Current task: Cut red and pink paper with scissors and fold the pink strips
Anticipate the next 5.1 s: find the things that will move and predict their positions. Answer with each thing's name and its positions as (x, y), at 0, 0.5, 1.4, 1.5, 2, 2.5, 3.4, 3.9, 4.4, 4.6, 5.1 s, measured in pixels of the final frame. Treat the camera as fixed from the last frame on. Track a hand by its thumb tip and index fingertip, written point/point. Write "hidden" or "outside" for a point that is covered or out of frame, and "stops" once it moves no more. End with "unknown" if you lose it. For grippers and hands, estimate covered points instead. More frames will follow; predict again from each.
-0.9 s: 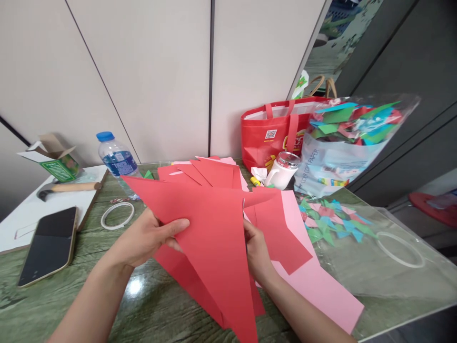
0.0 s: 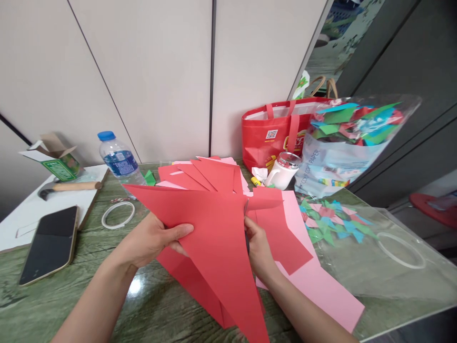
black-handled scissors: (246, 212) (246, 212) (246, 218) (247, 220) (247, 224) (249, 226) (248, 225) (244, 214) (301, 212) (274, 226) (246, 182)
folded red paper sheet: (212, 232) (212, 232) (213, 233) (213, 233) (213, 235) (209, 226) (200, 215) (183, 209) (192, 206) (202, 209) (213, 178)
red paper strip: (264, 202) (262, 201) (261, 200) (260, 200) (263, 204) (238, 184) (233, 202) (226, 201) (279, 216) (279, 230) (279, 230)
left hand: (194, 226)/(197, 213) (193, 225)/(197, 210) (194, 229)/(196, 218) (195, 229)/(197, 218) (196, 233)/(197, 220) (193, 226)/(195, 211) (183, 213)/(184, 202) (177, 208)/(173, 200) (179, 208)/(178, 201) (190, 211)/(187, 202) (171, 244)/(176, 216)
right hand: (227, 232)/(227, 222) (226, 233)/(226, 222) (229, 232)/(228, 228) (229, 233)/(229, 229) (231, 233)/(231, 228) (236, 228)/(237, 228) (230, 226)/(236, 217) (240, 221)/(241, 209) (300, 217)/(297, 207) (259, 225)/(264, 219) (239, 188)/(243, 182)

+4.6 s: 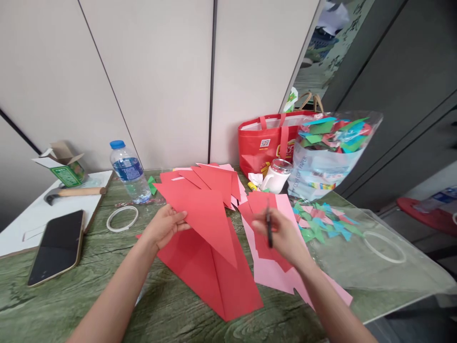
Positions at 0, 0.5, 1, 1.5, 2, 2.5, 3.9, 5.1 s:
black-handled scissors: (269, 225) (244, 186) (235, 216) (235, 219) (223, 236) (230, 230) (260, 201) (243, 220)
folded red paper sheet: (203, 212) (213, 183) stops
folded red paper sheet: (211, 270) (211, 270) (207, 262) (205, 253) (203, 264) (211, 277) (224, 232) (186, 170)
left hand: (193, 212)/(189, 205) (174, 245)/(178, 219) (167, 235)/(164, 232) (170, 227)/(161, 230) (168, 233)/(171, 225) (170, 230)/(174, 216) (215, 235)/(218, 248) (186, 196)/(184, 207)
right hand: (256, 224)/(260, 219) (237, 191)/(240, 186) (226, 221)/(230, 213) (222, 223)/(227, 217) (210, 239)/(217, 223) (217, 236)/(221, 224) (245, 206)/(250, 201) (225, 221)/(232, 212)

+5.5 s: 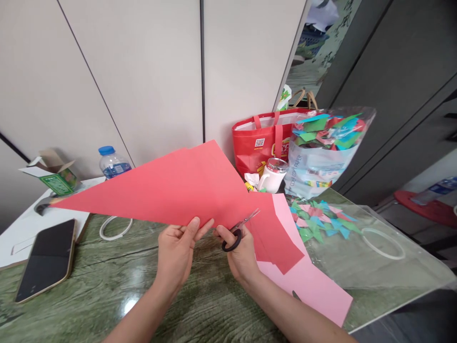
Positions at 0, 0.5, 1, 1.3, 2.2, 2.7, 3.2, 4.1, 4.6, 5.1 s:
black-handled scissors: (237, 231) (236, 231) (210, 252) stops
folded red paper sheet: (179, 189) (165, 189) (134, 175) (147, 173) (161, 179) (183, 209) (189, 198) stops
left hand: (202, 220)/(200, 227) (204, 221)/(201, 219) (181, 211)/(175, 210) (191, 213)/(185, 211) (196, 218)/(187, 209) (203, 227)/(200, 221) (207, 228)/(201, 223) stops
right hand: (219, 227)/(225, 223) (218, 230)/(223, 226) (193, 274)/(196, 249) (195, 276)/(192, 255) (196, 273)/(193, 253) (196, 273)/(193, 254) (198, 268)/(195, 254) (196, 278)/(195, 255) stops

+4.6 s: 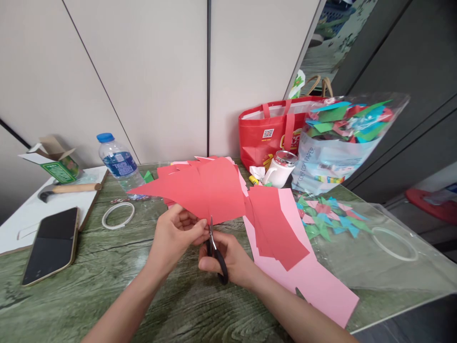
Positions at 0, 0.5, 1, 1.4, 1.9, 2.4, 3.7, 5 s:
folded red paper sheet: (193, 191) (193, 191) (192, 191) (193, 191) (195, 190) (197, 192) (195, 191) (183, 185)
left hand: (209, 223)/(203, 214) (209, 223)/(203, 214) (209, 223)/(203, 214) (211, 224)/(204, 214) (215, 226)/(206, 216) (214, 225)/(207, 216) (212, 227)/(207, 222) (209, 224)/(206, 224)
right hand: (198, 271)/(197, 249) (198, 273)/(197, 249) (196, 273)/(196, 249) (197, 270)/(201, 248) (202, 265)/(204, 250) (202, 263)/(205, 252) (202, 265)/(207, 253) (200, 271)/(203, 248)

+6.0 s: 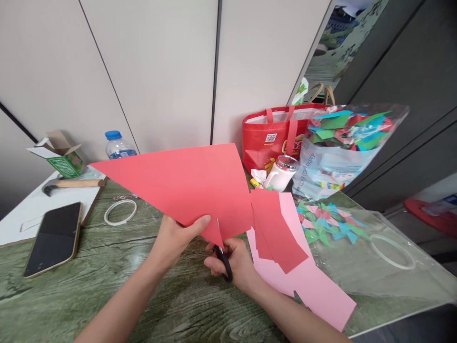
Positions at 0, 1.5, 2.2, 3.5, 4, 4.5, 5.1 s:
folded red paper sheet: (187, 184) (148, 167) (177, 180) (192, 189) (194, 189) (189, 189) (189, 189)
left hand: (208, 216)/(202, 205) (191, 206)/(183, 191) (206, 217)/(201, 202) (214, 226)/(211, 218) (210, 216)/(204, 203) (212, 221)/(204, 205) (212, 221)/(204, 204)
right hand: (202, 263)/(207, 254) (209, 283)/(202, 242) (205, 276)/(208, 259) (205, 264)/(212, 251) (205, 261)/(213, 253) (205, 257)/(210, 242) (206, 257)/(210, 247)

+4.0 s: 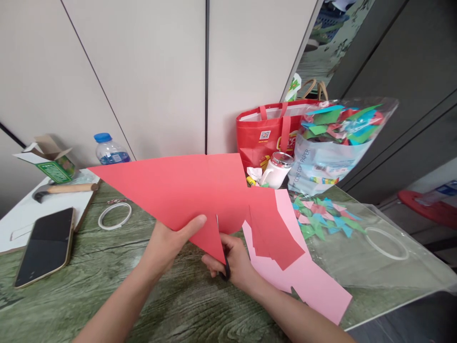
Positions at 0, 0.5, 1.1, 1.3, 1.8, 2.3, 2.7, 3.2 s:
black-handled scissors: (224, 255) (225, 252) (226, 252) (226, 252) (226, 251) (226, 220) (226, 218) (226, 216)
right hand: (199, 263)/(209, 254) (200, 259)/(205, 243) (201, 259)/(206, 248) (202, 256)/(206, 249) (204, 253)/(207, 249) (204, 252)/(205, 234) (205, 250)/(206, 238) (207, 246)/(206, 240)

